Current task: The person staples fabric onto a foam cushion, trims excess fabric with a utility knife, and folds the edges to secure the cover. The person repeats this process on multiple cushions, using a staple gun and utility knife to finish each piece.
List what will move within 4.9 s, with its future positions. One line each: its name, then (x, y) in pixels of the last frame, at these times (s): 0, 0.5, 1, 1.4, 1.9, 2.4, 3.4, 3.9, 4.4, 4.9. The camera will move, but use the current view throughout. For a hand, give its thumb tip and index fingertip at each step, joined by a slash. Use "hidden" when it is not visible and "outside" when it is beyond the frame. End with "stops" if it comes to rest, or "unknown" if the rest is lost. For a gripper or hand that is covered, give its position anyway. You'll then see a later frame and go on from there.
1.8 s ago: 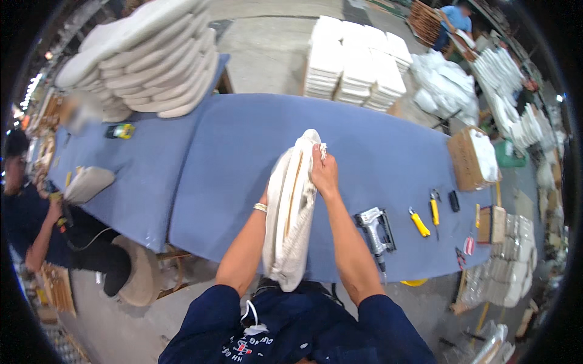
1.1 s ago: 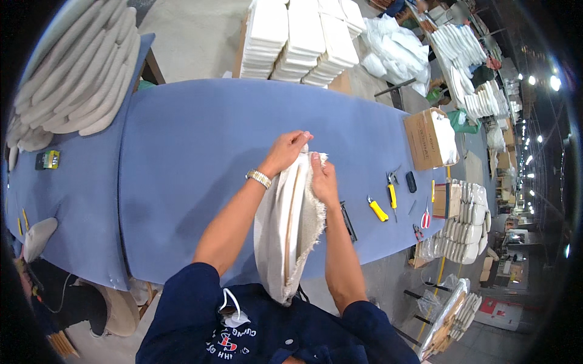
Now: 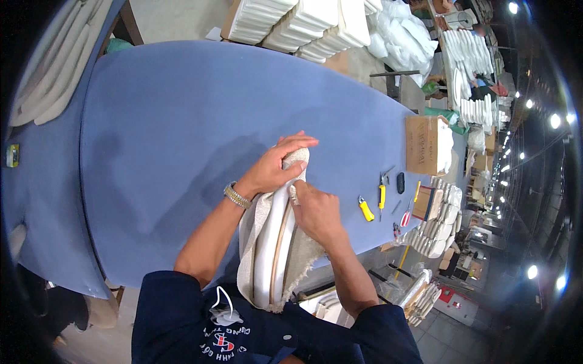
foam cushion with beige fabric cover: (276, 232) (278, 231) (285, 226) (282, 224) (282, 209) (286, 224) (274, 227) (270, 251) (295, 303) (306, 303)
silver pneumatic staple gun: hidden (331, 219) (361, 197) (349, 204) (353, 199) (353, 189) (341, 186) (333, 224) (328, 231) (328, 231)
left hand: (303, 165)/(315, 144) (295, 172)/(313, 145) (298, 177)/(314, 143) (298, 177)/(314, 142) (306, 175)/(318, 141) (322, 136)/(312, 164) (307, 130)/(305, 154) (321, 132)/(310, 165) (358, 254)/(331, 251) (347, 238)/(314, 233)
right hand: (293, 199)/(299, 195) (320, 235)/(333, 218) (343, 204)/(351, 177) (335, 206)/(333, 169) (337, 207)/(328, 161) (337, 199)/(329, 158) (325, 193)/(318, 155) (326, 221)/(337, 203) (335, 266)/(318, 255) (342, 290)/(353, 286)

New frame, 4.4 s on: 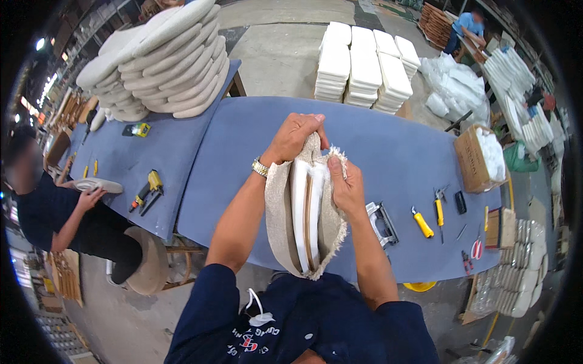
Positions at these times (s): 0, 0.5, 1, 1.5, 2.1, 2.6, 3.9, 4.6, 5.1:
foam cushion with beige fabric cover: (306, 209) (316, 215) (327, 205) (333, 200) (318, 199) (272, 205) (296, 216) (277, 233) (261, 212)
large yellow utility knife: (423, 223) (423, 223) (423, 223) (423, 223) (423, 223) (423, 223) (410, 220) (322, 243) (256, 178)
small white padding scrap: hidden hidden hidden (349, 164) (417, 224) (484, 206) hidden hidden hidden
left hand: (321, 117)/(325, 146) (315, 112)/(317, 140) (335, 111)/(332, 133) (342, 121)/(324, 135) (307, 112)/(300, 130) (250, 116)/(253, 129) (271, 129)/(277, 145) (219, 180)/(231, 188) (222, 233)/(221, 244)
right hand: (330, 160)/(328, 171) (332, 172)/(336, 160) (345, 166)/(347, 157) (352, 167)/(358, 164) (418, 226)/(415, 216) (487, 211)/(486, 208) (412, 227)/(417, 222) (333, 237)/(338, 231) (275, 184)/(277, 179)

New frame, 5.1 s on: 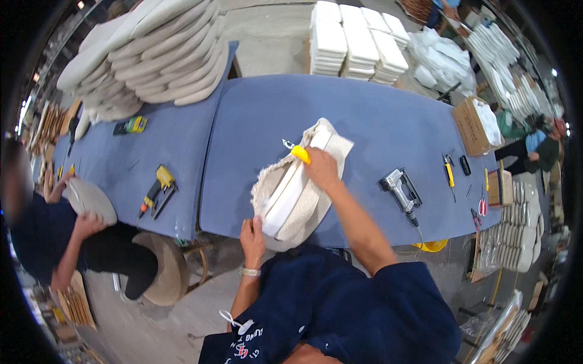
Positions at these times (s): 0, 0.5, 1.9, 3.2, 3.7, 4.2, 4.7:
foam cushion with beige fabric cover: (297, 189) (333, 192) (349, 203) (350, 196) (344, 201) stops
large yellow utility knife: (300, 153) (360, 162) (388, 182) (346, 153) (387, 142) (368, 143) (375, 143)
left hand: (258, 219)/(256, 230) (324, 230)/(316, 200) (362, 153)/(362, 144) (326, 134)/(326, 137) (373, 150)/(360, 148) (354, 150)/(343, 142) (359, 151)/(350, 148)
right hand: (307, 159)/(308, 154) (344, 165)/(346, 167) (356, 192)/(359, 195) (361, 151)/(363, 147) (353, 148)/(355, 149) (354, 152)/(356, 154) (360, 153)/(361, 155)

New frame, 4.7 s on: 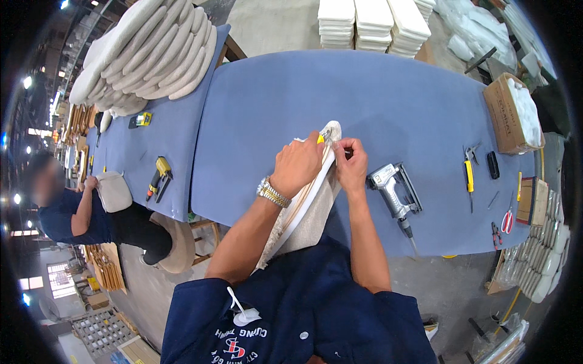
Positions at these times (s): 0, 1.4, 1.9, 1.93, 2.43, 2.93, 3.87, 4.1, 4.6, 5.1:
foam cushion with beige fabric cover: (305, 202) (311, 202) (309, 191) (309, 192) (315, 202) (322, 208) stops
large yellow utility knife: (320, 141) (317, 164) (348, 178) (350, 178) (385, 186) (352, 186) (347, 189) (349, 190) (353, 188) (348, 197)
left hand: (321, 145)/(315, 139) (325, 154)/(321, 139) (347, 186)/(343, 145) (348, 188)/(344, 146) (341, 159)/(342, 135) (341, 145)/(341, 141) (339, 153)/(338, 146) (340, 152)/(340, 145) stops
right hand: (335, 143)/(338, 146) (353, 141)/(353, 145) (353, 169)/(353, 160) (355, 170)/(354, 160) (409, 162)/(390, 151) (350, 163)/(352, 167) (347, 167)/(350, 173) (348, 167)/(352, 173) (349, 166)/(352, 170) (345, 175)/(349, 178)

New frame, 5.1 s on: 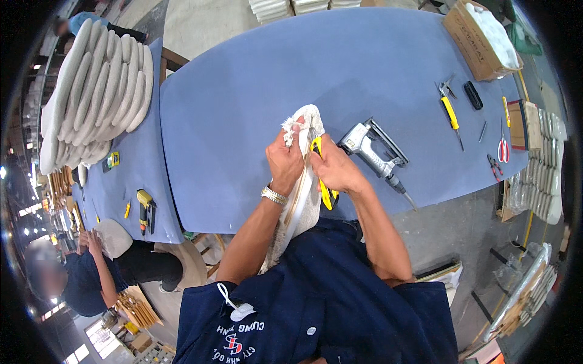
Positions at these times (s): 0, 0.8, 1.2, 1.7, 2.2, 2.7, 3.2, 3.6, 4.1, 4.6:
foam cushion with beige fabric cover: (299, 189) (300, 189) (302, 180) (290, 189) (300, 174) (294, 174) (278, 186) (276, 186) (276, 197) (273, 189)
large yellow utility knife: (322, 172) (406, 124) (406, 139) stops
left hand: (297, 125)/(298, 119) (313, 135)/(305, 117) outside unknown
right hand: (311, 152)/(317, 153) (404, 126)/(409, 114) (339, 138)/(342, 116) (316, 139)/(325, 112) (312, 121)/(323, 96) (305, 118)/(316, 93) (306, 98)/(309, 82) (306, 82)/(294, 98) (288, 125)/(288, 124) (293, 111)/(289, 114)

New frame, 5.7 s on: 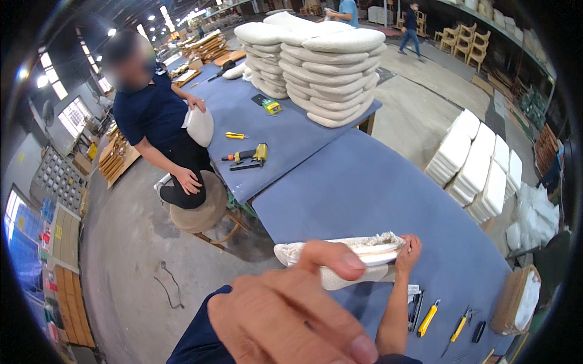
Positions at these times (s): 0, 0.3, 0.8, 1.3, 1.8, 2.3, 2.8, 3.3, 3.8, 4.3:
foam cushion with beige fabric cover: (351, 255) (343, 254) (339, 258) (346, 263) (377, 253) (351, 264) (354, 262) (355, 257) (348, 264) (342, 265)
left hand: outside outside (243, 347)/(293, 360) outside (210, 281)/(227, 286) (263, 246)/(264, 249) (288, 297)/(288, 303) (236, 266)/(221, 219) (263, 340)/(232, 307) (286, 260)/(282, 244)

